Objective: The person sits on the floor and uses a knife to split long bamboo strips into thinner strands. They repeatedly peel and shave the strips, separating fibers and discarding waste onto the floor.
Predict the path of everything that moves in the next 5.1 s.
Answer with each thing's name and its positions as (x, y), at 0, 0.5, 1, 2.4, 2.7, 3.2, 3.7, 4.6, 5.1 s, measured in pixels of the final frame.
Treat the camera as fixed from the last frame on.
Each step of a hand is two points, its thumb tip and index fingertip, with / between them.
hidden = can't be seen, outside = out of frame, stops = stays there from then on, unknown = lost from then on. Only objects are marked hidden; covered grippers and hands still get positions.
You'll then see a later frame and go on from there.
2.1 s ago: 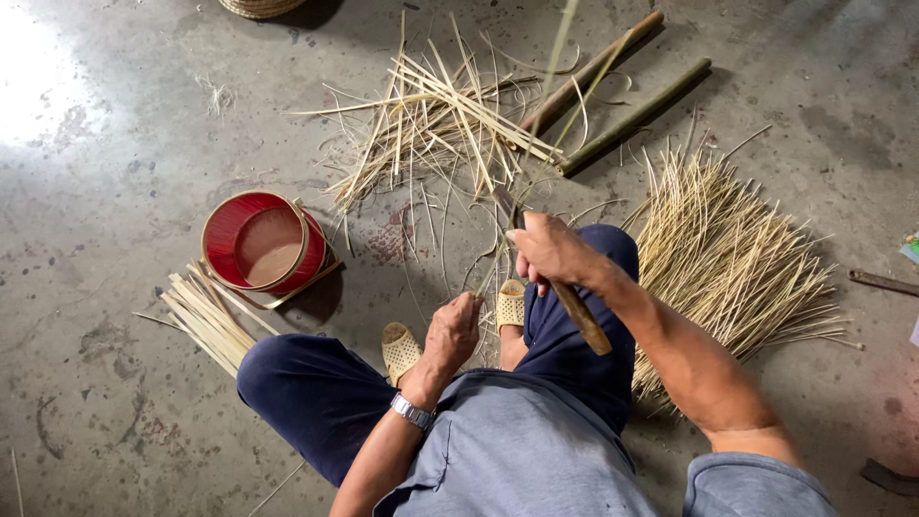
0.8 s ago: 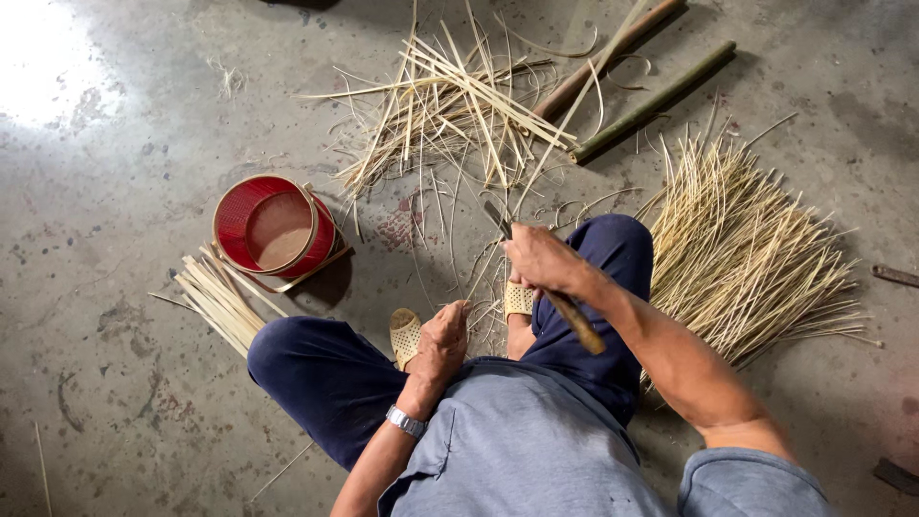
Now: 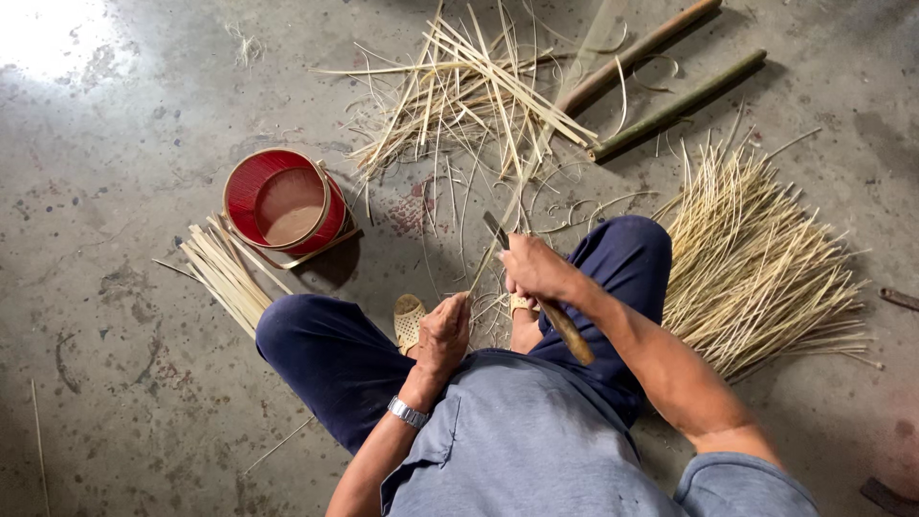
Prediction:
wooden-handled knife: (538, 289) (529, 308) (522, 316) (542, 328) (581, 313) (600, 368) (581, 378) (573, 377) (584, 390)
long bamboo strip: (540, 151) (540, 152) (542, 150) (341, 184) (370, 277) (469, 324) (449, 330) (441, 327) (434, 335)
left hand: (467, 302)/(466, 298) (457, 300)/(458, 297) (462, 294)/(461, 283) (193, 98)/(232, 82) (318, 205)/(341, 193) (513, 348)/(514, 323) (519, 385)/(514, 350) (521, 380)/(514, 353) (519, 400)/(511, 376)
right hand: (494, 255)/(501, 265) (474, 278)/(481, 292) (474, 287)/(477, 300) (506, 327)/(508, 314) (552, 272)/(533, 263) (568, 360)/(547, 334) (549, 390)/(530, 361) (545, 391)/(522, 365) (558, 418)/(529, 387)

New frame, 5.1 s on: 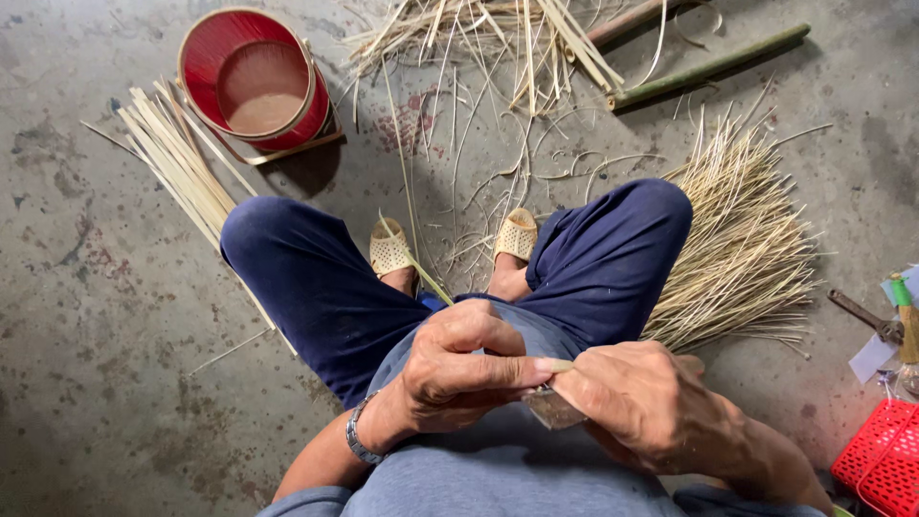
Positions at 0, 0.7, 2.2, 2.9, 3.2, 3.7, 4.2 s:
wooden-handled knife: (610, 391) (610, 396) (585, 359) (599, 341) (586, 331) (621, 307) (606, 306)
long bamboo strip: (451, 302) (431, 313) (459, 321) (499, 317) (524, 311) (591, 293) (641, 304)
thin split bamboo strand: hidden hidden (615, 357) (648, 336) (660, 328) (746, 304) (782, 311)
left hand: (540, 391)/(546, 370) (528, 406)/(540, 383) (520, 343)/(527, 321) (506, 323)/(502, 307) (529, 317)/(529, 300) (507, 292)/(513, 272) (504, 310)/(516, 269)
right hand: (571, 411)/(553, 379) (576, 420)/(559, 394) (545, 359)/(536, 341) (554, 345)/(552, 330) (542, 336)/(545, 320) (579, 311)/(580, 306) (574, 313)/(571, 305)

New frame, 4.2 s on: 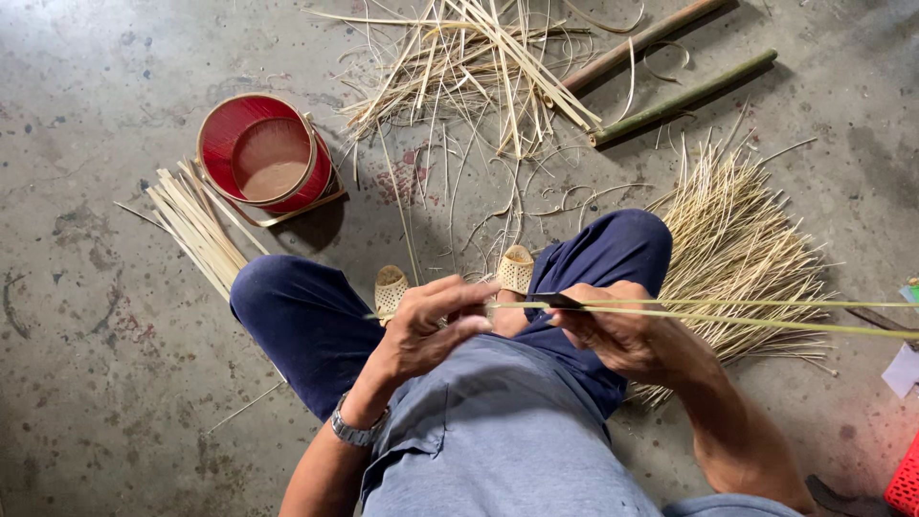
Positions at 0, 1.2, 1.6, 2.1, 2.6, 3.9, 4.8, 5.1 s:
wooden-handled knife: (586, 313) (562, 321) (583, 315) (561, 331) (585, 345) (559, 343) (590, 327) (584, 319)
long bamboo strip: (617, 309) (654, 308) (667, 302) (679, 325) (673, 344) (687, 334) (732, 228) (694, 157)
thin split bamboo strand: (747, 303) (709, 281) (730, 286) (713, 305) (719, 325) (692, 315) (716, 190) (653, 239)
left hand: (491, 325)/(498, 285) (509, 321)/(514, 308) (474, 318)/(478, 293) (502, 331)/(500, 313) (475, 340)/(471, 320) (487, 345)/(482, 327) (523, 324)/(525, 265) (511, 286)/(515, 254)
right hand: (557, 323)/(554, 315) (529, 332)/(525, 318) (555, 318)/(549, 318) (525, 345)/(518, 329) (553, 351)/(539, 345) (518, 355)/(513, 340) (515, 330)/(504, 323) (512, 320)/(518, 314)

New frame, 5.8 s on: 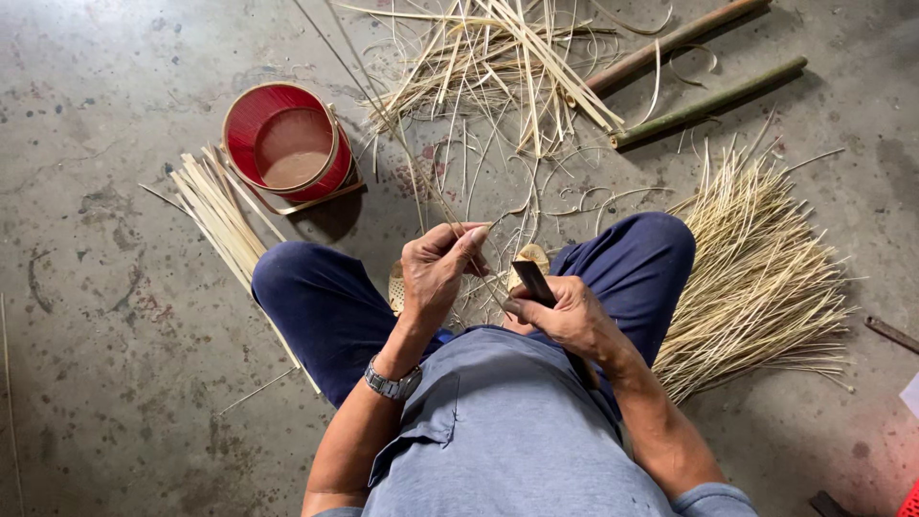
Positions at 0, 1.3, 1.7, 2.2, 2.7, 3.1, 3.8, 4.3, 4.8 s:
wooden-handled knife: (561, 325) (566, 338) (568, 339) (594, 357) (614, 370) (689, 354) (663, 381) (553, 347) (550, 360)
long bamboo strip: (391, 132) (385, 156) (387, 152) (307, 144) (275, 152) (286, 172) (349, 178) (385, 183) (391, 227)
thin split bamboo strand: (409, 158) (445, 238) (441, 233) (420, 251) (436, 290) (660, 321) (698, 313) hidden hidden
left hand: (476, 234)/(485, 228) (427, 213)/(433, 205) (426, 212)/(432, 205) (346, 188)/(356, 183) (319, 178)/(319, 172) (312, 182)/(318, 171) (390, 224)/(394, 204) (445, 247)/(448, 227) (363, 210)/(354, 184)
right hand: (511, 305)/(506, 308) (520, 324)/(524, 336) (522, 325)/(516, 329) (548, 347)/(543, 335) (571, 371)/(569, 358) (662, 321)/(657, 322) (666, 325)/(664, 347) (510, 340)/(504, 320) (500, 329)/(505, 327)

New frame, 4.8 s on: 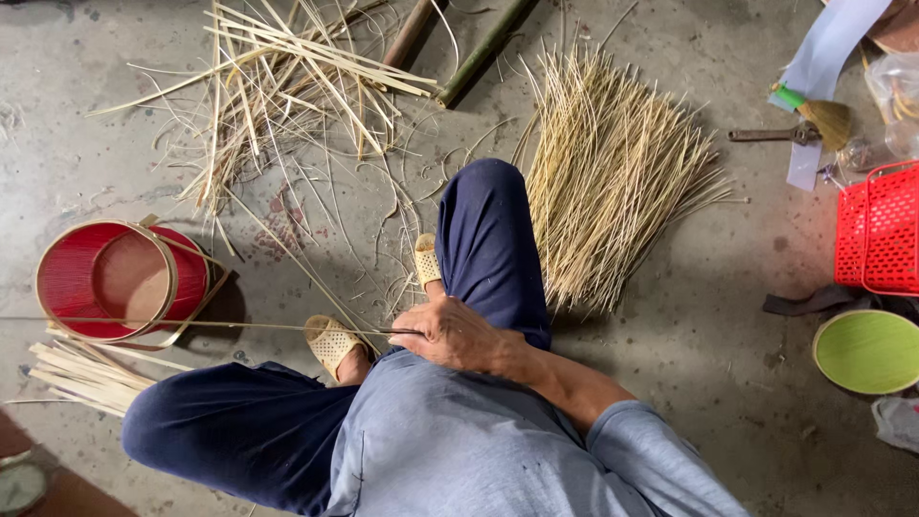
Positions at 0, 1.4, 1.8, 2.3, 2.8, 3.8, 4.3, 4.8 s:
wooden-handled knife: (445, 339) (497, 301) (514, 315) (495, 358) (485, 362) (483, 359) (505, 360) (500, 363)
long bamboo strip: (187, 323) (313, 349) (314, 341) (324, 344) (327, 346) (331, 347) (336, 352) (339, 353)
left hand: (135, 328)/(105, 310) (418, 337)/(394, 297) (419, 342)/(404, 327) (427, 388)/(405, 360) (429, 388)/(408, 369) (429, 385)/(412, 362) (424, 398)/(408, 380) (420, 399)/(402, 382)
right hand: (380, 340)/(388, 333) (454, 300)/(458, 311) (498, 327)/(467, 314) (482, 379)/(438, 360) (473, 383)/(432, 364) (469, 385)/(432, 369) (487, 390)/(448, 368) (486, 390)/(436, 367)

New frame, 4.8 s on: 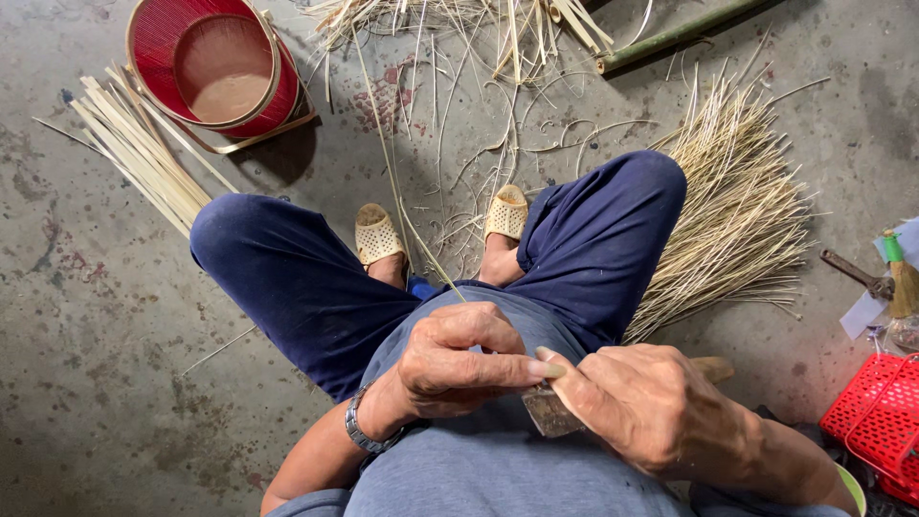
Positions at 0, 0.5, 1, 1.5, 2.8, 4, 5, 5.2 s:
wooden-handled knife: (620, 392) (604, 382) (602, 379) (602, 385) (594, 375) stops
long bamboo strip: (459, 296) (452, 295) (449, 295) (438, 300) (424, 304) stops
left hand: (534, 387)/(543, 369) (536, 370)/(541, 351) (535, 368)/(539, 349) (532, 381)/(536, 358) (524, 369)/(527, 354) (526, 368)/(527, 352) (525, 379)/(519, 359) (519, 375)/(519, 358)
right hand: (579, 403)/(556, 362) (573, 402)/(553, 366) (570, 399)/(551, 365) (574, 402)/(556, 369) (564, 386)/(547, 364) (565, 392)/(543, 357) (563, 387)/(552, 362) (568, 381)/(568, 373)

